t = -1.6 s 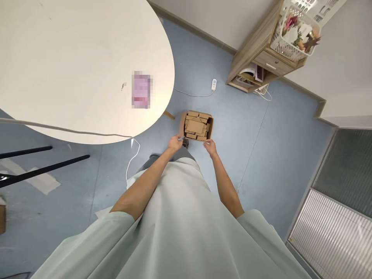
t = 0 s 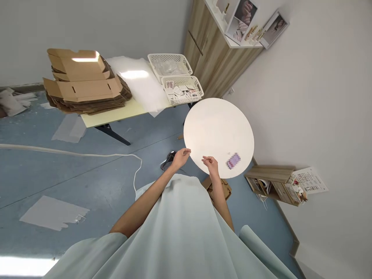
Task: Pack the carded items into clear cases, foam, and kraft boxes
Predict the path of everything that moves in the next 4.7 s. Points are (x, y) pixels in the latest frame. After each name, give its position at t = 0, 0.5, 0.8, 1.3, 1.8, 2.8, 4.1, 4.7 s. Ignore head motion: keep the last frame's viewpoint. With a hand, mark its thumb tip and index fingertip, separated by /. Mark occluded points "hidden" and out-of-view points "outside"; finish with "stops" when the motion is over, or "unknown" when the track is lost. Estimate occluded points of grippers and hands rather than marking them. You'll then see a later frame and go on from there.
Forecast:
card of pink press-on nails: hidden hidden hidden hidden hidden (205, 111) (218, 127) (218, 127)
left hand: (189, 153)/(191, 152) (172, 116)/(173, 116) (170, 104)/(171, 104) (155, 90)/(157, 92) (149, 89)/(151, 91) (203, 107)/(200, 113) (218, 123)/(214, 123) (221, 123)/(221, 129)
right hand: (204, 159)/(205, 159) (190, 123)/(191, 124) (180, 103)/(182, 105) (163, 88)/(172, 87) (165, 89)/(171, 88) (205, 111)/(203, 119) (219, 131)/(217, 133) (217, 132)/(214, 134)

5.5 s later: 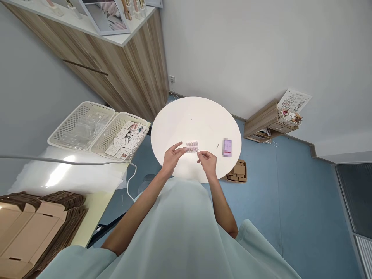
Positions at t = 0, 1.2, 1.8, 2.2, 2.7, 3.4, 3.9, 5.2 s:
card of pink press-on nails: (192, 147) (195, 151) (194, 147) (192, 149) (181, 154) (170, 158) hidden hidden
left hand: (189, 148)/(184, 142) (195, 150)/(189, 157) (192, 149)/(192, 153) (190, 148)/(187, 142) (177, 149)/(175, 148) (149, 149)/(149, 150) (113, 139)/(118, 140) (74, 154)/(80, 152)
right hand: (197, 152)/(197, 155) (202, 151)/(199, 149) (195, 145)/(198, 153) (198, 146)/(199, 152) (188, 148)/(188, 153) (163, 159)/(166, 147) (136, 142)/(139, 134) (109, 134)/(110, 126)

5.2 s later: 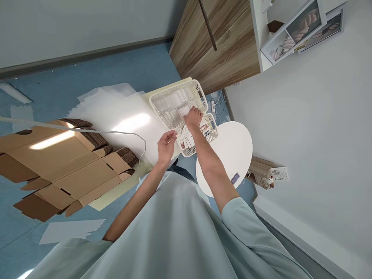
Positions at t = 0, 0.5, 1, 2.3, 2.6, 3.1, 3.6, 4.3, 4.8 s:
card of pink press-on nails: hidden (203, 161) (203, 161) (203, 161) (203, 161) (203, 161) (203, 161) (203, 161) (232, 180)
clear plastic hinged case: (185, 112) (194, 129) (230, 166) (229, 195) (230, 190) (233, 185) (214, 175) (206, 175) (222, 178)
left hand: (175, 136)/(175, 132) (191, 140)/(187, 134) (233, 168)/(226, 159) (232, 201)/(228, 185) (231, 195)/(228, 179) (230, 193)/(228, 177) (218, 179)/(215, 171) (207, 177)/(204, 171) (222, 178)/(221, 174)
right hand: (186, 116)/(190, 109) (197, 124)/(199, 126) (230, 171)/(233, 165) (231, 203)/(228, 194) (238, 197)/(230, 189) (238, 186)/(229, 184) (223, 169)/(218, 169) (203, 160)/(205, 161) (234, 182)/(232, 180)

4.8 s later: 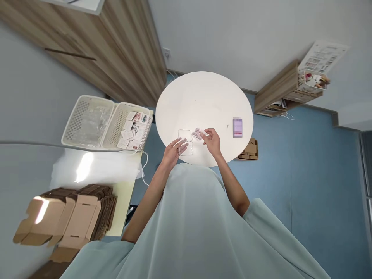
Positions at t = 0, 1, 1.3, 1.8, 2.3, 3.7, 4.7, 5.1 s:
card of pink press-on nails: (198, 134) (198, 148) (198, 151) (195, 150) (196, 149) (175, 144) stops
clear plastic hinged case: (185, 143) (199, 144) (198, 145) (195, 149) (196, 149) (175, 144) stops
left hand: (182, 142)/(182, 138) (194, 140)/(196, 137) (193, 142)/(195, 139) (186, 137)/(192, 138) (191, 141)/(194, 138) (172, 147)/(171, 145) (155, 167)/(153, 163) (139, 174)/(136, 171)
right hand: (201, 133)/(204, 133) (206, 136)/(207, 135) (204, 127)/(202, 135) (199, 146)/(197, 144) (200, 155)/(204, 149) (178, 146)/(179, 150) (163, 158)/(164, 159) (147, 166)/(148, 166)

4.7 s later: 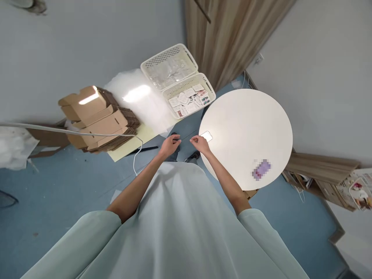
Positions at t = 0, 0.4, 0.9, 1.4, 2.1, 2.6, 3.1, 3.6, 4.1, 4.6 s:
white foam sheet: (142, 99) (142, 99) (142, 99) (142, 102) (156, 113) (199, 132) (224, 147) (221, 148) (222, 146) (227, 147)
left hand: (180, 141)/(181, 137) (164, 134)/(163, 130) (163, 129)/(164, 123) (156, 124)/(160, 125) (151, 116)/(152, 108) (195, 127)/(195, 124) (220, 142)/(218, 139) (214, 143)/(213, 137) (206, 141)/(210, 135) (205, 142)/(213, 138)
right hand: (190, 140)/(190, 141) (177, 136)/(177, 136) (174, 134)/(174, 135) (157, 126)/(158, 126) (153, 102)/(161, 108) (216, 133)/(217, 138) (232, 159)/(231, 161) (231, 159)/(230, 160) (234, 157)/(234, 158) (233, 162)/(236, 163)

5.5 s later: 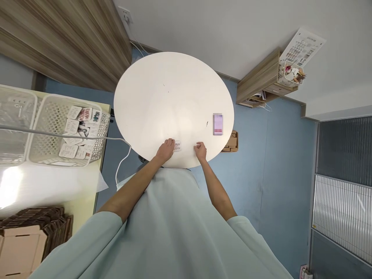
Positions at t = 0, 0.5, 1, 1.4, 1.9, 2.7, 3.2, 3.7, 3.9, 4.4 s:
white foam sheet: (182, 136) (180, 138) (175, 136) (170, 136) (170, 136) (170, 137) (171, 137) (171, 137) (170, 136) (169, 132)
left hand: (172, 152)/(176, 140) (171, 154)/(174, 144) (171, 152)/(173, 141) (168, 147)/(168, 149) (168, 150)/(168, 151) (172, 155)/(178, 146) (174, 161)/(178, 148) (174, 156)/(177, 147) (174, 152)/(174, 145) (168, 147)/(163, 140)
right hand: (195, 147)/(196, 144) (193, 149)/(193, 151) (173, 152)/(175, 154) (171, 155)/(173, 157) (177, 148)/(178, 149) (178, 147)/(180, 148) (179, 149)/(182, 150) (184, 154)/(177, 149) (182, 150)/(177, 145) (176, 141)/(178, 140)

